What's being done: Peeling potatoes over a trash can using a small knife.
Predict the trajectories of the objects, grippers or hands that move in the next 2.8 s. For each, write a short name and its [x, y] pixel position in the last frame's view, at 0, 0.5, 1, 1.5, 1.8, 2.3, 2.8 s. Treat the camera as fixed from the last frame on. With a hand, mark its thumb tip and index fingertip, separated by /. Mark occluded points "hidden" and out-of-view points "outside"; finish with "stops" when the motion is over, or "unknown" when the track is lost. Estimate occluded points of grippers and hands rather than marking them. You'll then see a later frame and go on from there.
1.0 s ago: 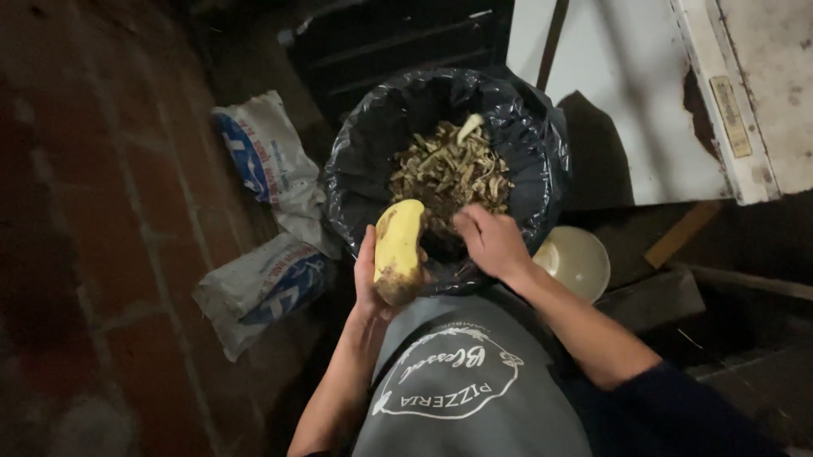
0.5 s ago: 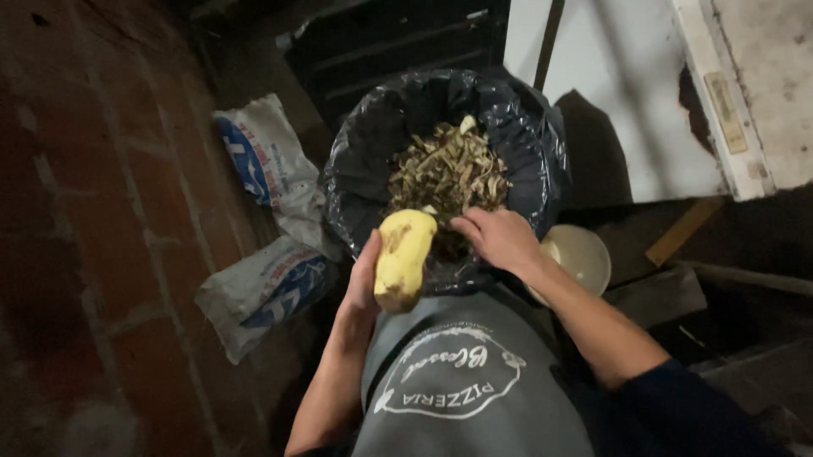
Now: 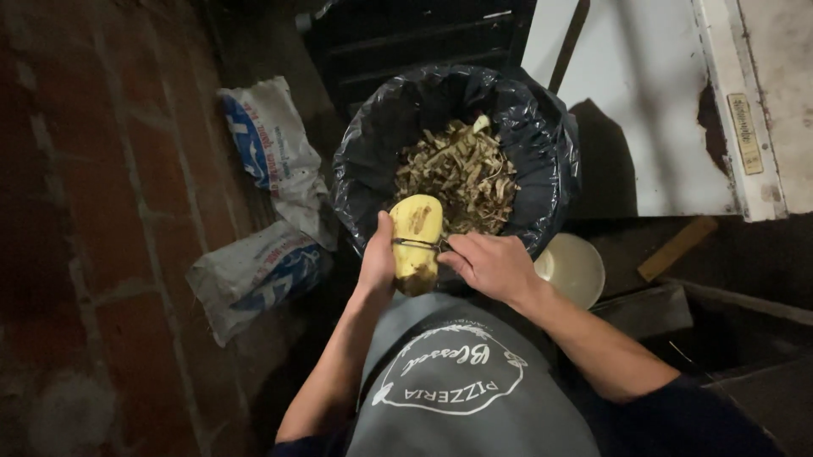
large partly peeled potato: [415, 242] [412, 249] [410, 237] [422, 252] [414, 244] [416, 249] [394, 222]
small metal peeling knife: [420, 244] [423, 229] [440, 228] [456, 227] [435, 222] [427, 234] [419, 247]
left hand: [382, 213]/[424, 214] [383, 222]/[421, 228] [379, 213]/[423, 217] [391, 218]/[421, 215] [384, 214]/[422, 217] [385, 216]/[422, 219] [368, 206]/[381, 195]
right hand: [439, 259]/[452, 246] [442, 241]/[458, 239] [472, 221]/[478, 218] [466, 226]/[477, 225] [449, 239]/[461, 232] [469, 218]/[483, 221] [436, 266]/[446, 256]

